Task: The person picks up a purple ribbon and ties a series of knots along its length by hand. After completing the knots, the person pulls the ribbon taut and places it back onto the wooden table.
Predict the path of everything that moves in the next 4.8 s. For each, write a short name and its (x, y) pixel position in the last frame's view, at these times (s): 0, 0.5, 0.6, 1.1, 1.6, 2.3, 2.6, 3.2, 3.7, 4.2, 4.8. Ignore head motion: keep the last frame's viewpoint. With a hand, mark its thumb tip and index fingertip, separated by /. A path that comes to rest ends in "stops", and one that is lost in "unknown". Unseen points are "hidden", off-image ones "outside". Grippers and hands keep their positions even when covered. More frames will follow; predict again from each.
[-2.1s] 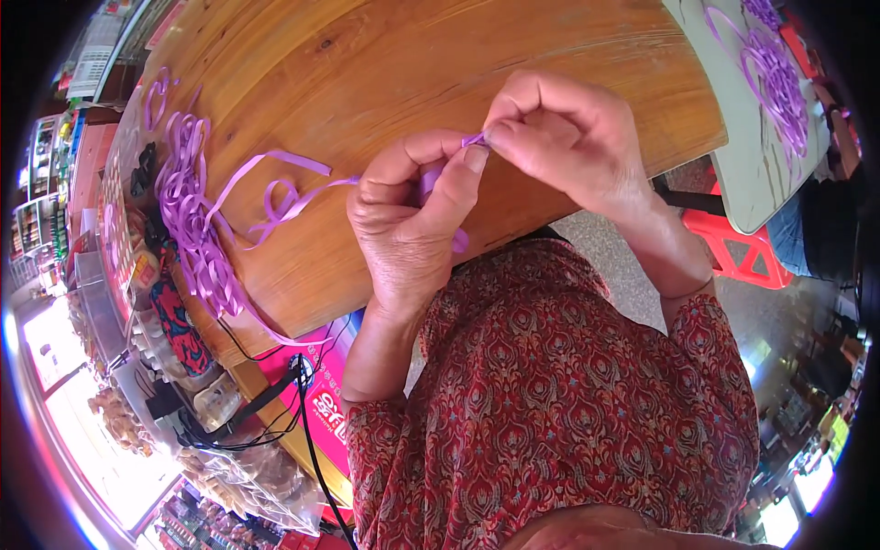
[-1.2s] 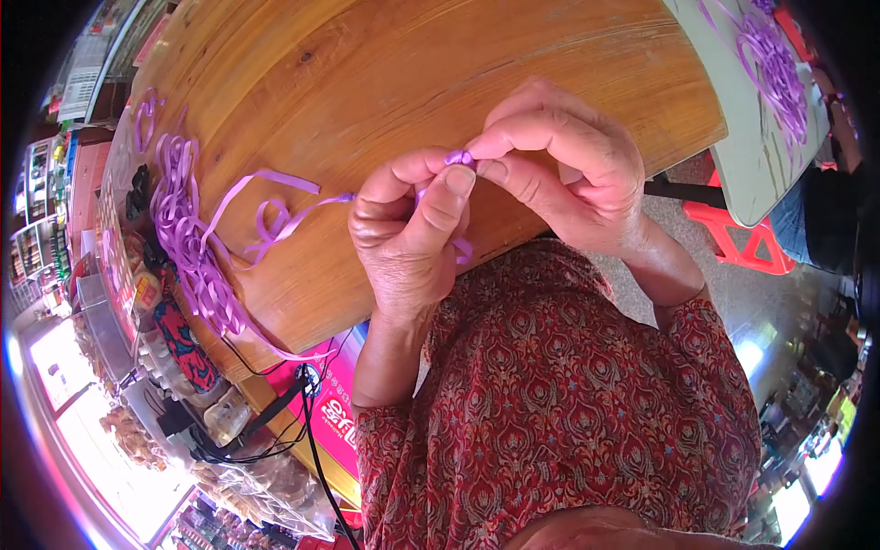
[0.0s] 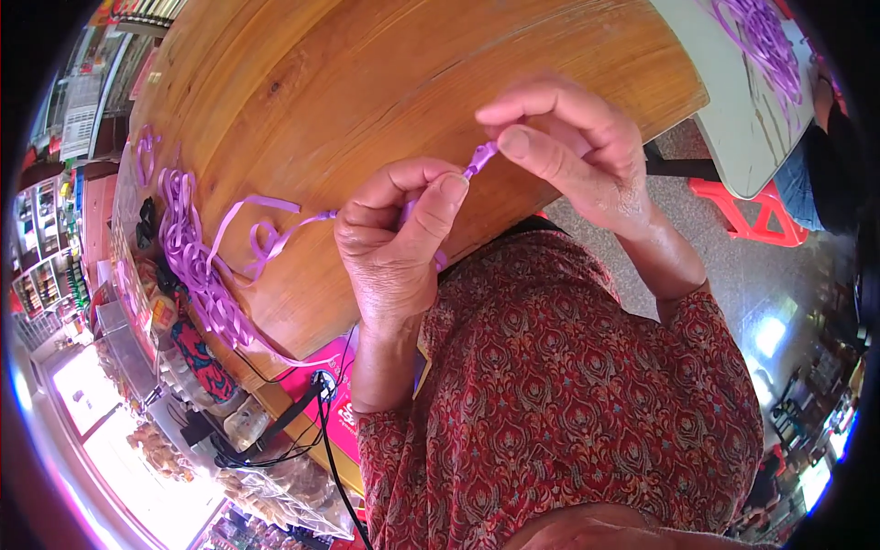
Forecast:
purple ribbon with clasp: (329, 214) (330, 227) (335, 231) (329, 258) (194, 442) (459, 204) (507, 140) (459, 110) (429, 102) (446, 203) (426, 199)
left hand: (445, 176)/(441, 164) (465, 201)/(464, 193) (480, 210)/(479, 203) (493, 174)/(493, 159) (81, 362)/(56, 327) (93, 236)/(97, 231) (140, 174)/(141, 168) (400, 84)/(407, 56) (319, 150)/(311, 133) (463, 99)/(468, 84) (437, 105)/(431, 89)
right hand: (508, 144)/(490, 123) (536, 199)/(500, 164) (556, 200)/(530, 168) (490, 211)/(459, 134) (590, 227)/(574, 219) (604, 160)/(575, 128) (628, 103)/(599, 73) (486, 93)/(458, 81) (538, 83)/(522, 65) (512, 115)/(502, 86) (578, 58)/(561, 22)

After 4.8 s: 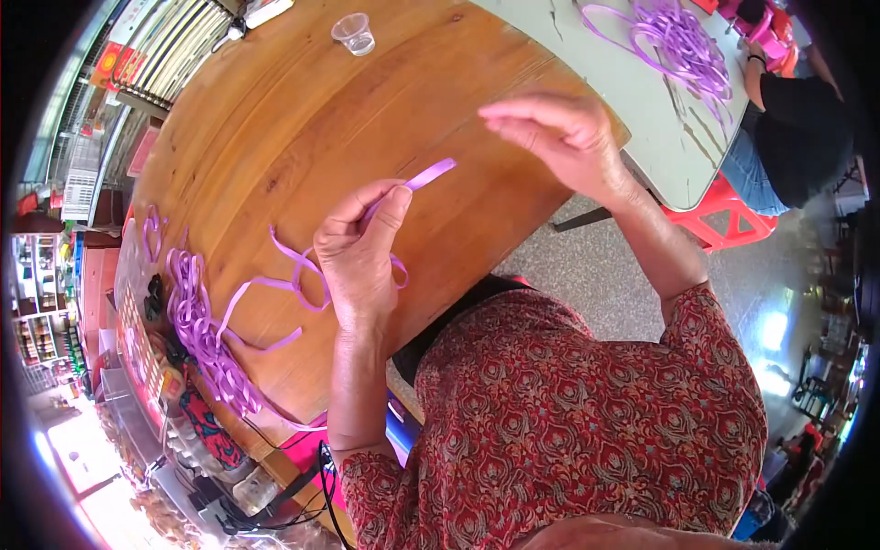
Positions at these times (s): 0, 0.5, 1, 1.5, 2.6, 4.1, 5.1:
purple ribbon with clasp: (400, 269) (401, 277) (412, 257) (348, 262) (346, 258) (391, 305) (391, 303)
left hand: (400, 196)/(395, 184) (404, 205)/(398, 193) (416, 197)/(406, 180) (430, 196)/(425, 188) (436, 202)/(428, 196) (396, 227)/(394, 224) (379, 240)/(369, 233)
right hand: (500, 139)/(481, 114) (456, 192)/(445, 175) (456, 203)/(432, 197) (474, 182)/(453, 173) (457, 190)/(425, 179) (412, 201)/(374, 204) (383, 227)/(378, 225)

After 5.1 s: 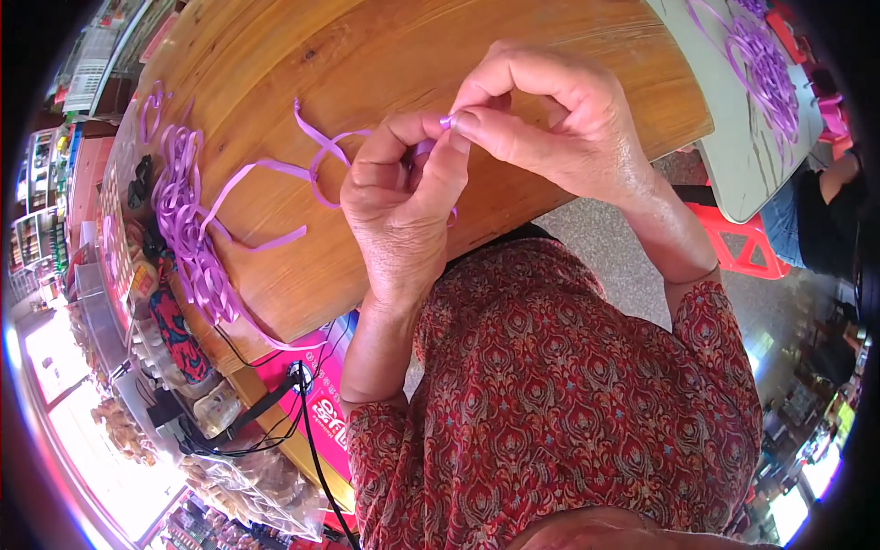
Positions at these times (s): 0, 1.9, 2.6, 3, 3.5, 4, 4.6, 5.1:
purple ribbon with clasp: (452, 212) (395, 135) (402, 136) (398, 143) (395, 155) (429, 161) (477, 224) (459, 161)
left hand: (457, 131)/(446, 118) (490, 160)/(472, 127) (493, 154)/(481, 133) (507, 173)/(503, 162) (522, 190)/(519, 171) (393, 199)/(383, 177) (503, 248)/(498, 235) (304, 282)/(294, 278)
right hand: (474, 113)/(467, 109) (523, 120)/(522, 106) (535, 153)/(526, 88) (555, 186)/(548, 147) (587, 151)/(582, 126) (719, 62)/(715, 39) (519, 231)/(487, 212) (733, 70)/(730, 55)

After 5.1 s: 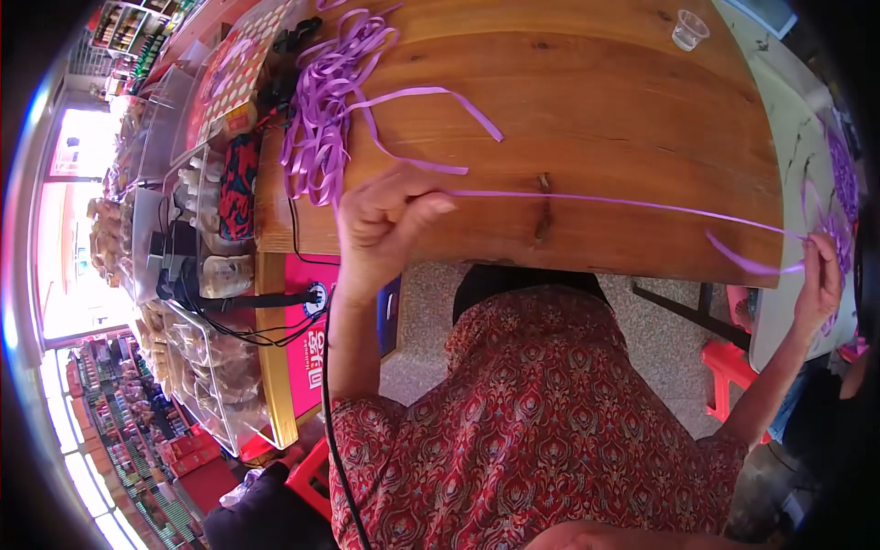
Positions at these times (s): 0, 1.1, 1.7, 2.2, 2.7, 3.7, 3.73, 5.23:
purple ribbon with clasp: (619, 201) (593, 236) (610, 276) (616, 277) (596, 255) (591, 274) (591, 275) (615, 240)
left hand: (458, 210)/(449, 201) (330, 174)/(358, 152) (560, 216)/(565, 190) (578, 225)/(582, 197) (591, 250)/(591, 227) (574, 240)/(579, 227) (576, 241)/(579, 230) (598, 246)/(595, 231)
right hand: (810, 247)/(813, 235) (831, 230)/(831, 209) (628, 229)/(632, 191) (616, 241)/(623, 215) (609, 246)/(613, 227) (608, 245)/(612, 229) (609, 245)/(613, 229) (619, 261)/(630, 212)

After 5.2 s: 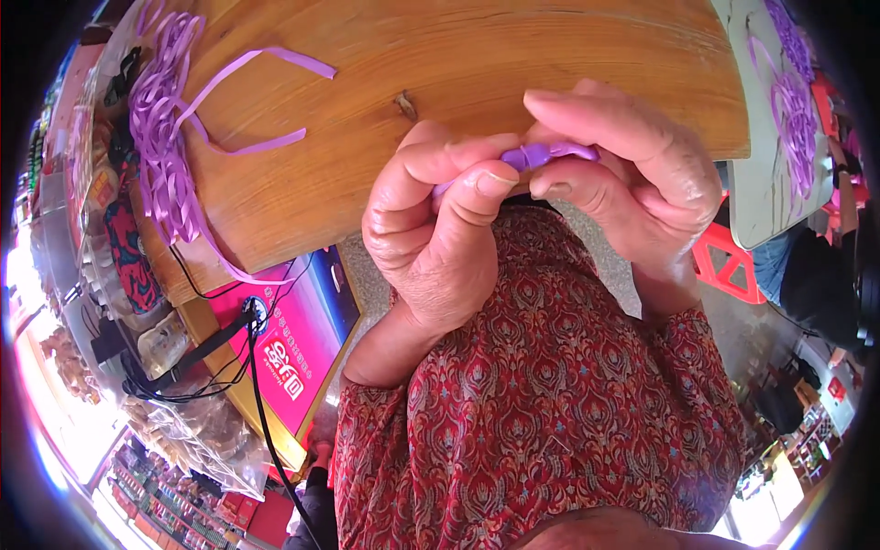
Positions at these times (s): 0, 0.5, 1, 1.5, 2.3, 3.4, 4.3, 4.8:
purple ribbon with clasp: (523, 159) (512, 158) (506, 177) (546, 234) (516, 160) (625, 130) hidden hidden
left hand: (498, 175)/(484, 154) (486, 171)/(474, 149) (502, 183)/(491, 154) (539, 247)/(533, 226) (524, 182)/(507, 159) (543, 138)/(540, 120) (466, 110)/(465, 94) (215, 124)/(209, 116)
right hand: (540, 187)/(532, 110) (525, 174)/(513, 108) (533, 194)/(519, 143) (581, 246)/(575, 199) (565, 143)/(544, 202) (669, 118)/(651, 154) unknown

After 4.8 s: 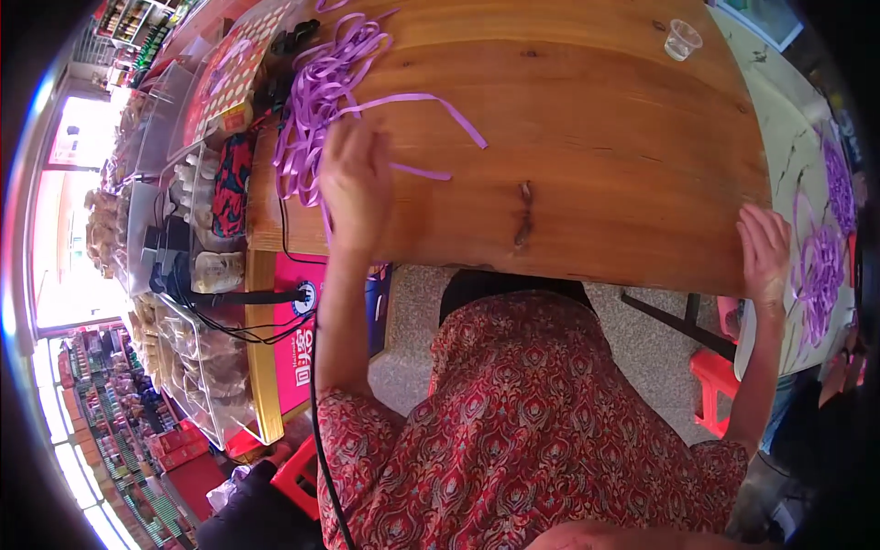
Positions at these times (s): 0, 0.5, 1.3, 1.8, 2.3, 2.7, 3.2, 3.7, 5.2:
purple ribbon with slider bead: (357, 107) (328, 115) (537, 156) (509, 149) (505, 143) (511, 154) (512, 151) (506, 166) (512, 170)
left hand: (384, 135)/(382, 127) (322, 121)/(318, 112) (526, 164)/(528, 149) (627, 184)/(638, 170) (632, 191)/(631, 183) (643, 188)/(641, 192) (617, 196)/(620, 195) (643, 209)/(645, 205) (622, 181)/(625, 171)
right hand: (750, 225)/(750, 212) (715, 240)/(717, 227) (650, 201)/(638, 173) (646, 198)/(651, 178) (666, 208)/(663, 186) (674, 200)/(668, 176) (669, 201)/(666, 170) (669, 206)/(668, 195) (637, 188)/(630, 165)

